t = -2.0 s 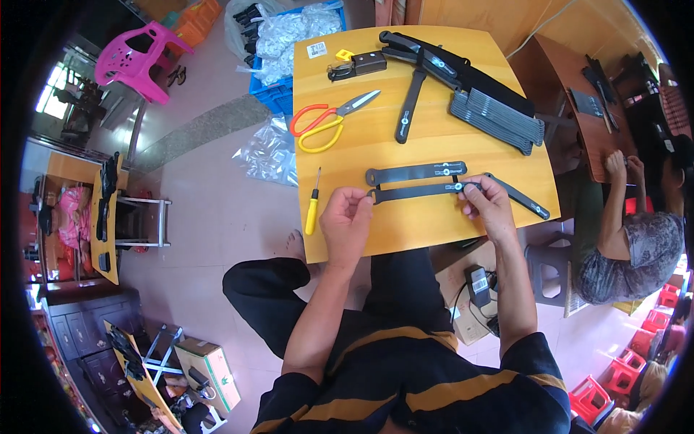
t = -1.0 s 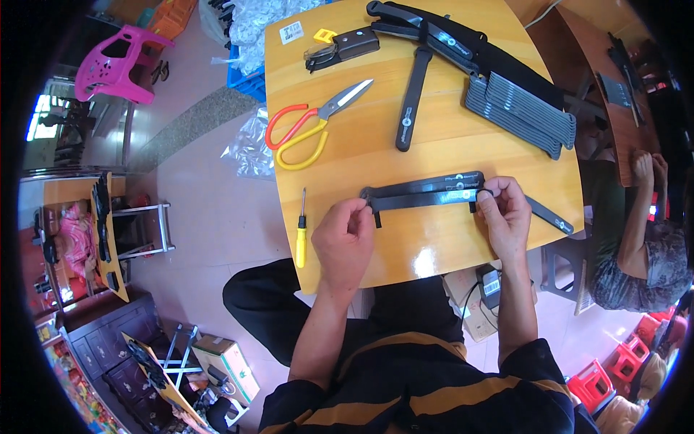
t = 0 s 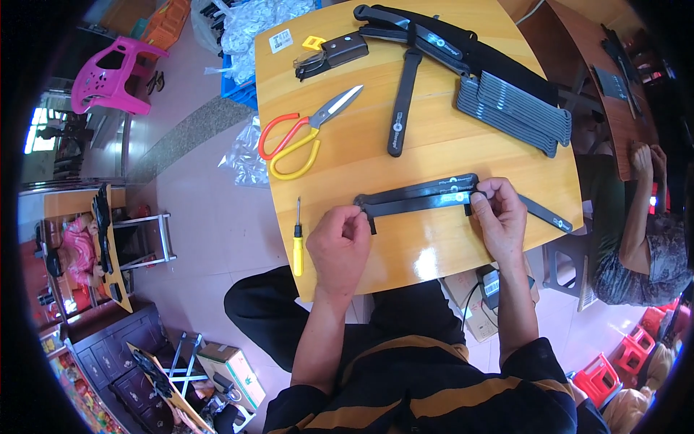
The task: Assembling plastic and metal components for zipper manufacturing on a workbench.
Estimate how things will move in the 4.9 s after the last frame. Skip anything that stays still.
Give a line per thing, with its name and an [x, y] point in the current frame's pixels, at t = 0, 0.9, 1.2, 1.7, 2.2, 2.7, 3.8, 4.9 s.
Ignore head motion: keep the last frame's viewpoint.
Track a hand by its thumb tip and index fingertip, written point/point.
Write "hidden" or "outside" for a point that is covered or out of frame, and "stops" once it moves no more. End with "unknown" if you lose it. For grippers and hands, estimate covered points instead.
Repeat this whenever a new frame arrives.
right hand: [475, 195]/[479, 191] [474, 193]/[478, 190] [473, 192]/[478, 189] [474, 191]/[479, 192] [473, 188]/[479, 189] [474, 185]/[484, 187] [426, 240]/[439, 189] [437, 227]/[450, 178]

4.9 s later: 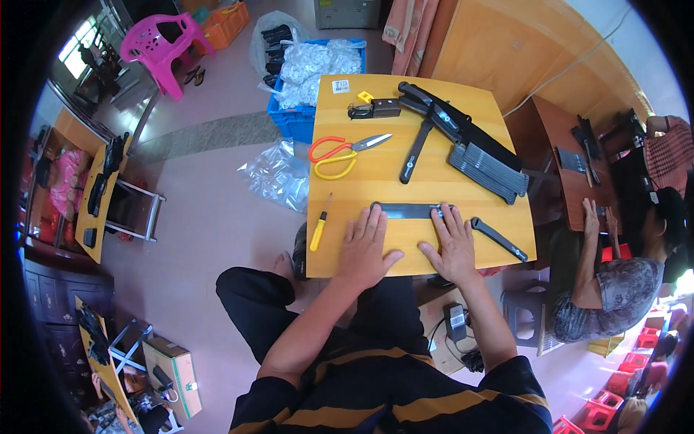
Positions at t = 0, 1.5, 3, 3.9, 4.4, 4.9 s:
black plastic logo strap: [500, 240] [500, 240] [459, 269] [408, 305] [407, 327] [404, 300]
left hand: [400, 253]/[383, 213] [395, 247]/[375, 209] [415, 305]/[420, 296] [384, 288]/[399, 281] [392, 305]/[409, 302] [395, 297]/[392, 289]
right hand: [421, 246]/[436, 211] [422, 240]/[445, 207] [485, 251]/[478, 249] [430, 328]/[414, 346] [411, 308]/[396, 302] [403, 302]/[400, 286]

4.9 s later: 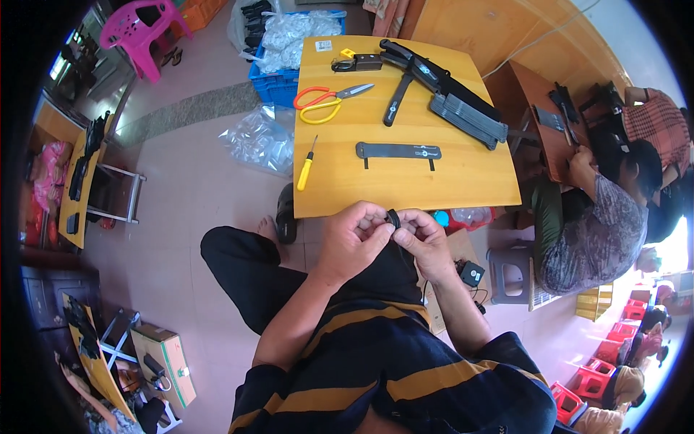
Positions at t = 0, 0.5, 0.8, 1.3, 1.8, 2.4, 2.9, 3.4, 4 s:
black plastic logo strap: [397, 231] [395, 228] [404, 233] [403, 238] [378, 247] [372, 248] [375, 243] [376, 243] [381, 240]
left hand: [388, 226]/[384, 217] [388, 230]/[386, 217] [399, 242]/[401, 226] [397, 249]/[399, 235] [372, 256]/[373, 248] [367, 261]/[369, 255] [364, 258]/[368, 251] [368, 258]/[371, 250] [374, 254]/[378, 246]
right hand: [396, 233]/[392, 217] [407, 226]/[404, 219] [410, 225]/[408, 240] [406, 242]/[406, 250] [383, 256]/[388, 259] [378, 262]/[381, 261] [376, 263]/[379, 262] [379, 258]/[382, 259] [385, 257]/[390, 259]

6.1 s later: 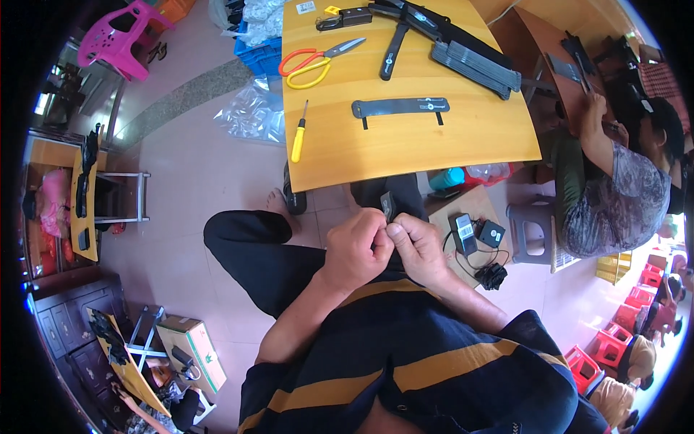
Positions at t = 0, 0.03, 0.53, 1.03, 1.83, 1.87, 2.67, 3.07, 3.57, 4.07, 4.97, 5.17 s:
black plastic logo strap: [388, 206] [388, 206] [390, 208] [394, 199] [392, 192] [392, 187] [443, 196] [442, 197] [443, 203] [440, 211] [431, 203] [436, 208]
left hand: [380, 228]/[381, 228] [379, 228]/[380, 228] [375, 224]/[374, 224] [372, 224]/[376, 217] [351, 197]/[368, 201] [353, 196]/[370, 200] [419, 197]/[429, 195] [422, 201]/[431, 197] [416, 197]/[429, 197] [410, 205]/[423, 205] [395, 185]/[409, 182] [400, 182]/[409, 173]
right hand: [388, 227]/[393, 237] [388, 227]/[393, 237] [385, 231]/[391, 238] [384, 235]/[391, 239] [381, 237]/[388, 238] [382, 237]/[389, 238] [454, 205]/[433, 222] [448, 203]/[450, 201] [435, 215]/[446, 205] [450, 216]/[465, 195] [442, 211]/[448, 195] [426, 218]/[431, 199]

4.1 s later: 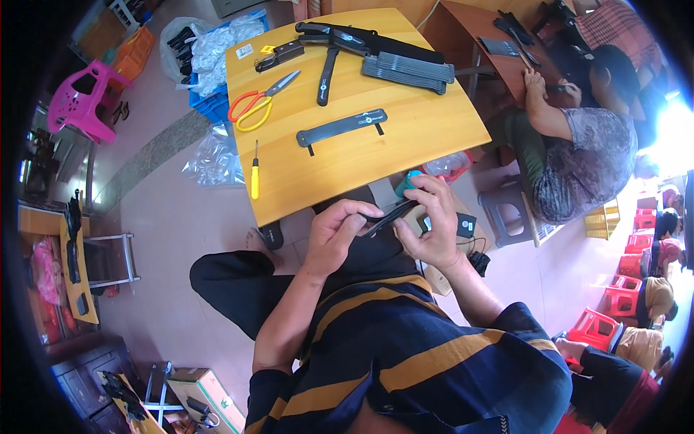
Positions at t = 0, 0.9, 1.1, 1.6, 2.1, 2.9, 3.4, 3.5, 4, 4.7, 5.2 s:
black plastic logo strap: [391, 215] [383, 209] [390, 213] [377, 216] [376, 217] [378, 183] stops
yellow-handled screwdriver: [256, 173] [256, 173] [256, 173] [256, 173] [256, 173] [252, 162] [351, 189] [356, 187] [357, 184] [357, 181] [345, 168]
left hand: [361, 215]/[374, 212] [345, 200]/[358, 195] [348, 197]/[356, 187] [367, 203]/[362, 201] [359, 199]/[360, 197] [256, 167]/[249, 152] [341, 204]/[344, 196] [342, 197]/[347, 185] [347, 192]/[351, 184] [348, 191]/[347, 187] [345, 183]/[344, 183]
right hand: [404, 217]/[411, 194] [397, 215]/[397, 198] [384, 225]/[384, 206] [379, 224]/[372, 213] [375, 224]/[372, 213] [375, 189]/[379, 176] [376, 191]/[381, 181] stops

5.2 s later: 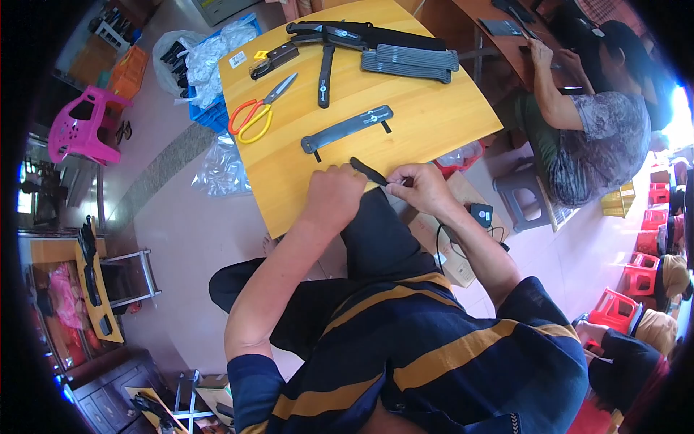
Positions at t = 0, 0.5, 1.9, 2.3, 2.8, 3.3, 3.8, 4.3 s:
black plastic logo strap: [387, 182] [390, 187] [374, 215] [373, 220] [375, 217] [374, 223] [369, 225] [365, 223]
yellow-handled screwdriver: [354, 173] [341, 161] [301, 176] stops
left hand: [356, 187]/[355, 186] [324, 171]/[328, 167] [369, 207]/[367, 206] [370, 213]/[369, 211] [369, 214]/[366, 213] [374, 217]/[365, 222] [367, 215]/[360, 222] [358, 207]/[358, 215]
right hand: [389, 188]/[392, 182] [392, 193]/[395, 190] [378, 209]/[373, 199] [374, 208]/[373, 201] [375, 208]/[373, 200] [376, 212]/[376, 204] [373, 209]/[373, 206] [365, 210]/[361, 204]

